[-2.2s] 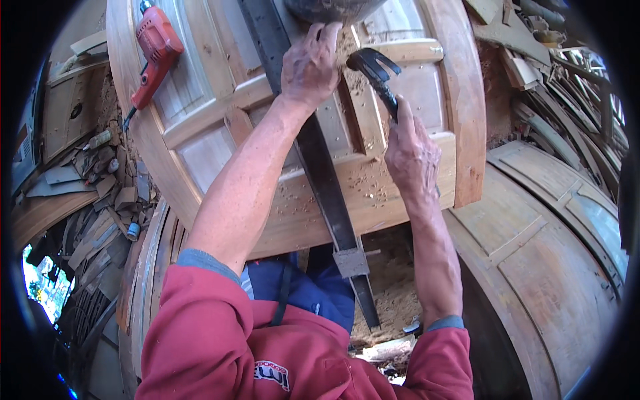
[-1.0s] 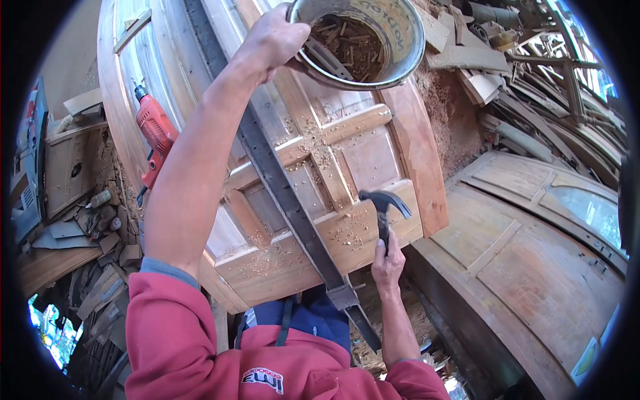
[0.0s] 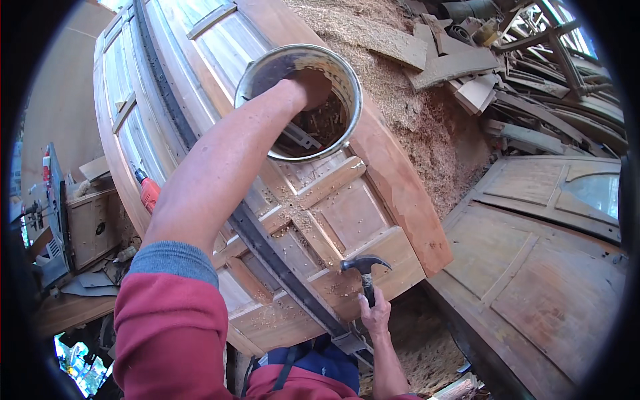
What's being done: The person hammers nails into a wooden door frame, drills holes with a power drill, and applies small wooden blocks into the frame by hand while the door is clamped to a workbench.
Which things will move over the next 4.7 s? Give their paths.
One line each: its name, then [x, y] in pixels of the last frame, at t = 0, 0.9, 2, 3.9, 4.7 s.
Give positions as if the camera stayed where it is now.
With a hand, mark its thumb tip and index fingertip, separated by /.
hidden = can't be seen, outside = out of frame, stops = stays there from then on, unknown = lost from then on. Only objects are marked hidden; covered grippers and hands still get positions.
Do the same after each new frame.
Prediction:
claw hammer: [367, 278] [373, 271] [380, 265] [313, 214] [327, 211]
small wooden peg: hidden [325, 98] [275, 209] [288, 197] hidden
left hand: [315, 98]/[312, 98] [324, 111]/[318, 100] [274, 199]/[274, 193] [290, 196]/[287, 196] [287, 201]/[285, 193]
right hand: [362, 295]/[369, 287] [367, 289]/[371, 284] [370, 284]/[374, 282] [335, 240]/[331, 221] [345, 243]/[339, 221]

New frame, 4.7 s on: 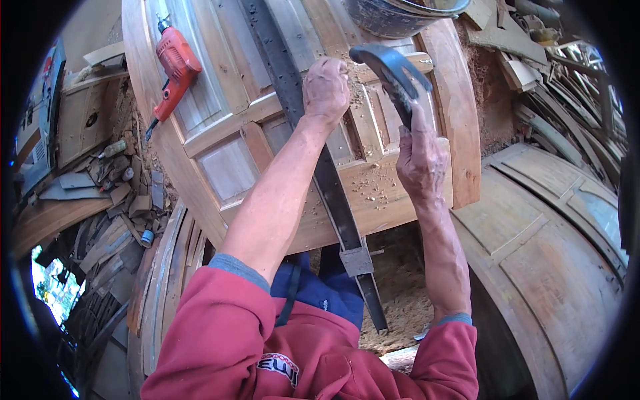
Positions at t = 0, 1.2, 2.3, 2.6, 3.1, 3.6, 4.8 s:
claw hammer: [398, 85] [375, 92] [417, 212] [413, 227] [405, 239] [384, 241] [268, 239]
left hand: [342, 72]/[343, 63] [323, 69]/[325, 42] [226, 223]/[225, 217] [232, 253]/[229, 249] [216, 252]/[217, 246] [216, 261]/[216, 259] [158, 231]/[160, 224]
right hand: [403, 129]/[411, 98] [394, 132]/[399, 103] [395, 222]/[405, 218] [386, 241]/[384, 244] [384, 233]/[381, 235] [356, 244]/[360, 249] [267, 258]/[278, 254]

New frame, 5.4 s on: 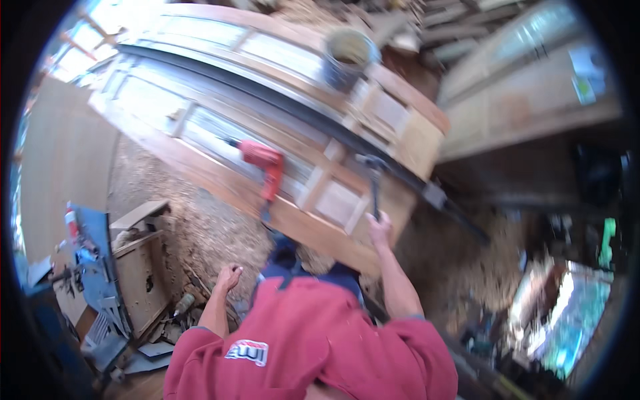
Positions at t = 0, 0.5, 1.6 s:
claw hammer: [375, 183] [401, 133] [380, 119]
red power drill: [264, 161] [264, 161] [283, 158]
left hand: [242, 265]/[242, 265] [223, 273]/[223, 273] [180, 250]/[183, 250]
right hand: [374, 214]/[378, 215] [388, 129]/[390, 129] [303, 186]/[323, 179]

